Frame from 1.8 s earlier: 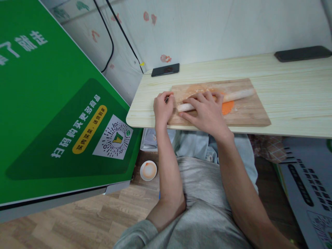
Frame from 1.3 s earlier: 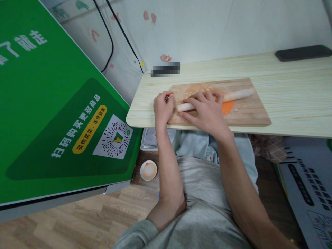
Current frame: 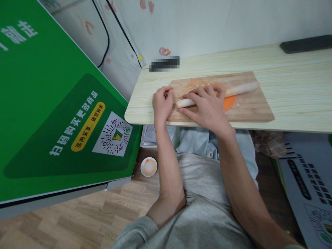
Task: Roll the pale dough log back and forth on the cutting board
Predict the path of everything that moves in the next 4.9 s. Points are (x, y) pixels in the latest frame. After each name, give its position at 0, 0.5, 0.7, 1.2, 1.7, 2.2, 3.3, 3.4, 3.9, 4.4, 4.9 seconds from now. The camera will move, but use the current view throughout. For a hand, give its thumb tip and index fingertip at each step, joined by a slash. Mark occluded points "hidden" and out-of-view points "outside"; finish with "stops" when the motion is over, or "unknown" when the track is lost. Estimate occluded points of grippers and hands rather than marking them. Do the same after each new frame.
right hand: (179, 104)/(183, 98) (179, 104)/(184, 99) (178, 105)/(183, 100) (178, 104)/(183, 99) (178, 104)/(182, 98) (177, 105)/(182, 98) (178, 106)/(179, 98) (177, 106)/(180, 99) (180, 107)/(180, 99) (179, 108)/(176, 99) (179, 110)/(175, 95)

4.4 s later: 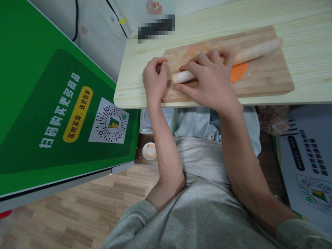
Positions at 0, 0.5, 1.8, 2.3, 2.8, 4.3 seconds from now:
left hand: (166, 58)/(167, 62) (166, 60)/(167, 62) (161, 65)/(168, 62) (166, 62)/(168, 63) (161, 65)/(168, 62) (165, 62)/(167, 63)
right hand: (175, 85)/(171, 73) (175, 86)/(169, 68) (171, 85)/(169, 68) (172, 83)/(171, 71) (174, 84)/(174, 71) (174, 81)/(180, 72)

